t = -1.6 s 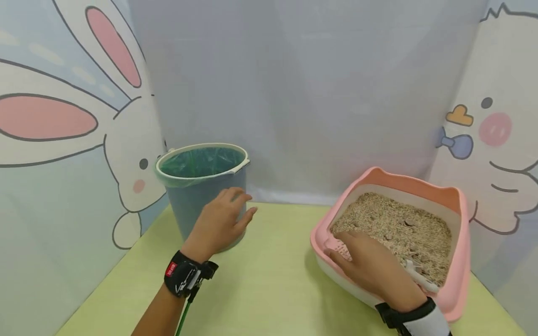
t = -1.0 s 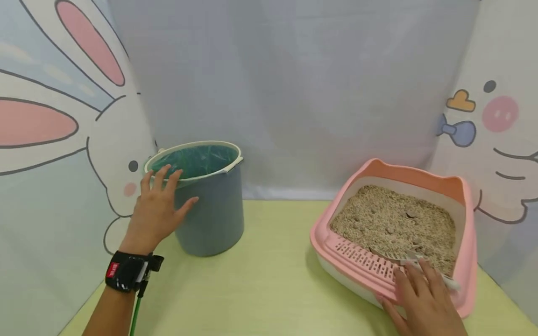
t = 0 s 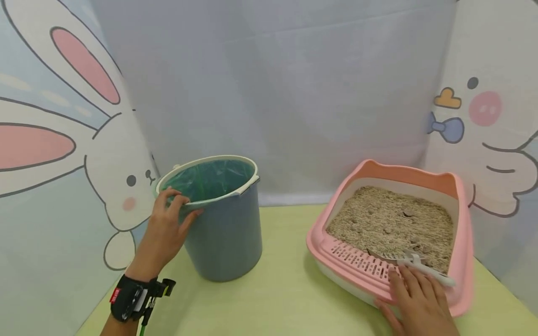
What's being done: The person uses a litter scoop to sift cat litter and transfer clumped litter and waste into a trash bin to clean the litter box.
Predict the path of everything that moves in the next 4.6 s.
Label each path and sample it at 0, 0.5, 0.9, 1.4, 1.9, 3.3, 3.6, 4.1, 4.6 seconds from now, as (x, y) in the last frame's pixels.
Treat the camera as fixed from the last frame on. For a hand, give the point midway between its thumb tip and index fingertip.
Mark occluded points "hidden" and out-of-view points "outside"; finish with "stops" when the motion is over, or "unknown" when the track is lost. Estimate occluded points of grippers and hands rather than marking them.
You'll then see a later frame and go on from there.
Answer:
blue trash bin with green liner: (215, 217) (230, 228) (233, 232) (227, 232) stops
white slotted litter scoop: (412, 262) (412, 262) (412, 262) (411, 263) (405, 260) (424, 226) (427, 224) (427, 237) (422, 233)
left hand: (199, 209) (212, 223) (212, 230) (214, 225) (378, 290) (400, 310) stops
right hand: (383, 286) (404, 282) (421, 277) (422, 280) (412, 269) (454, 219) (448, 210) (452, 220) (448, 219)

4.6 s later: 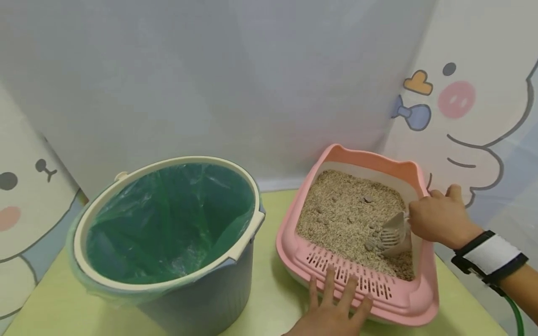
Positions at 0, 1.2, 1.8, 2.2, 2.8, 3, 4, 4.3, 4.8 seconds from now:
white slotted litter scoop: (395, 232) (363, 233) (342, 230) (336, 227) (329, 228) (331, 223) (345, 210) (343, 205) (346, 202)
right hand: (422, 219) (382, 230) (355, 226) (350, 222) (346, 226) (354, 221) (373, 218) (372, 213) (379, 207)

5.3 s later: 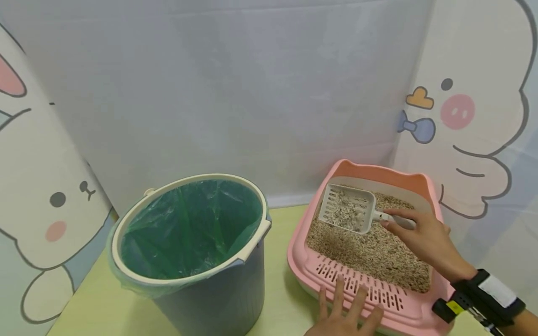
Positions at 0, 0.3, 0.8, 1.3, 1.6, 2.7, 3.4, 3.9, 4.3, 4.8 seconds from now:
white slotted litter scoop: (356, 211) (356, 209) (356, 208) (354, 206) (355, 206) (218, 205) (207, 227) (218, 197) (300, 157) (391, 191)
right hand: (386, 215) (387, 214) (385, 213) (384, 208) (386, 207) (253, 195) (242, 212) (258, 191) (335, 158) (422, 183)

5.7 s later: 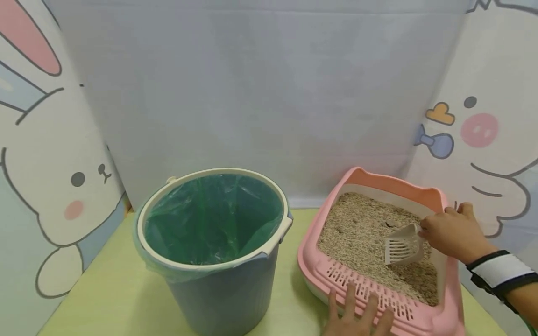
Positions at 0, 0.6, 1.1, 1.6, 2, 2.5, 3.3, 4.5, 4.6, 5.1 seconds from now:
white slotted litter scoop: (406, 244) (401, 245) (390, 240) (382, 237) (372, 232) (354, 227) (351, 221) (369, 213) stops
left hand: (397, 331) (394, 323) stops
right hand: (428, 234) (422, 237) (409, 234) (400, 230) (387, 223) (371, 223) (371, 219) (396, 221) stops

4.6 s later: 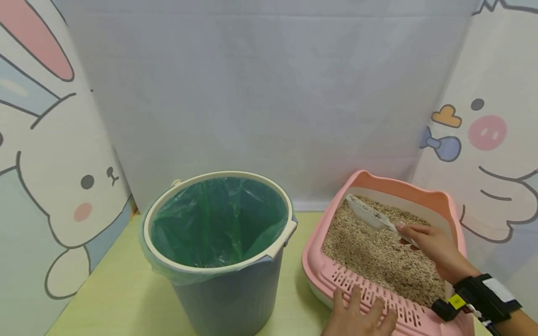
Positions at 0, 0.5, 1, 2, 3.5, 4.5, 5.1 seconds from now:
white slotted litter scoop: (373, 216) (371, 219) (374, 219) (377, 207) (228, 234) (229, 213) (265, 176)
right hand: (403, 224) (403, 223) (403, 224) (409, 208) (259, 221) (262, 203) (306, 174)

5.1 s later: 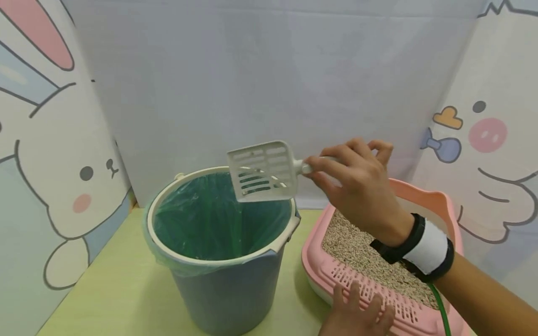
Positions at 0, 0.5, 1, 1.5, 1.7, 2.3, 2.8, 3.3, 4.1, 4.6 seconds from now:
white slotted litter scoop: (271, 171) (357, 160) (410, 195) (420, 225) (419, 232) (414, 240) (413, 239) (409, 239) (402, 236) (393, 230)
right hand: (312, 170) (395, 164) (446, 190) (444, 216) (441, 223) (433, 229) (431, 230) (427, 230) (418, 223) (409, 219)

